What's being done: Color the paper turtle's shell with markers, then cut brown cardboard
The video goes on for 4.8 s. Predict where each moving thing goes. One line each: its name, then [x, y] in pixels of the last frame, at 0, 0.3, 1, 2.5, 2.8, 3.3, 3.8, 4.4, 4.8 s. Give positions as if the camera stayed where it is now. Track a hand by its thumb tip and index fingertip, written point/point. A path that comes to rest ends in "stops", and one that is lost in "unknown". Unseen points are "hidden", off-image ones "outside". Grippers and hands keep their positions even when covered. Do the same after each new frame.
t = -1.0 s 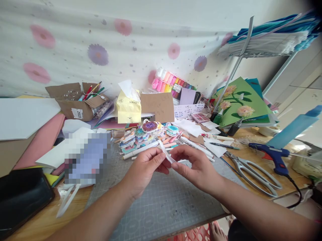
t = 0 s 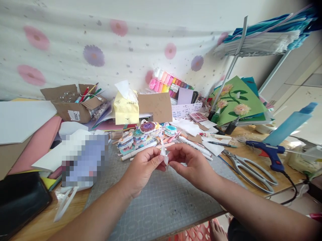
white paper square: [165, 155] [165, 155] [160, 153] [170, 189] [181, 163] [175, 160] [170, 159] [174, 154] [188, 149]
left hand: [166, 155]/[166, 160] [167, 157]/[168, 161] [166, 155]/[163, 158] [164, 180]/[168, 172] [169, 158]/[166, 154] [167, 155]/[163, 152] [163, 157]/[162, 160] [169, 162]/[168, 163] [160, 148]/[159, 154]
right hand: [171, 164]/[167, 152] [171, 163]/[169, 151] [164, 164]/[162, 160] [216, 153]/[213, 152] [198, 174]/[187, 167] [178, 167]/[183, 170] [170, 167]/[178, 177] [172, 168]/[169, 175] [191, 152]/[194, 156]

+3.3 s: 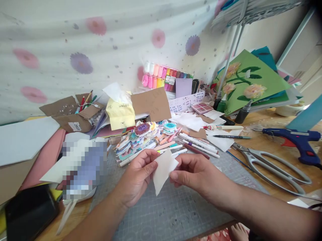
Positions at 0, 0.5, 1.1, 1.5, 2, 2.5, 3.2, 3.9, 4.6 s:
white paper square: [164, 170] [158, 170] [163, 163] [180, 154] [162, 172] [166, 189] [159, 197] [152, 208] [148, 205]
white paper square: [222, 140] [222, 140] [222, 140] [222, 140] [222, 140] [215, 138] [195, 188] [194, 204] [188, 194]
left hand: [159, 161]/[157, 157] [153, 166]/[154, 167] [161, 170]/[161, 170] [151, 154]/[152, 160] [164, 168]/[166, 155] [168, 179]/[167, 181] [165, 183]/[162, 182] [157, 192]/[158, 193] [125, 161]/[152, 148]
right hand: [168, 178]/[175, 180] [161, 176]/[170, 188] [164, 177]/[162, 185] [187, 155]/[191, 159] [181, 183]/[170, 176] [217, 143]/[215, 140] [194, 163]/[196, 162] [197, 178]/[184, 174] [167, 191]/[153, 187]

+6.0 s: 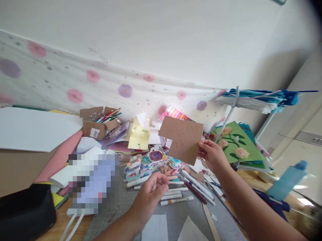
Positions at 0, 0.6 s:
brown cardboard sheet: [182, 139] [185, 171]
left hand: [168, 183]/[169, 182] [172, 188]/[174, 189]
right hand: [198, 140]/[196, 141] [206, 188]/[202, 190]

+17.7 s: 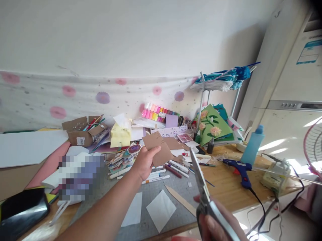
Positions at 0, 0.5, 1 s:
small brown cardboard piece: [158, 148] [153, 200] outside
large silver scissors: hidden [197, 203] [188, 214]
left hand: [161, 145]/[160, 143] [157, 191]/[158, 184] [143, 240]/[157, 225]

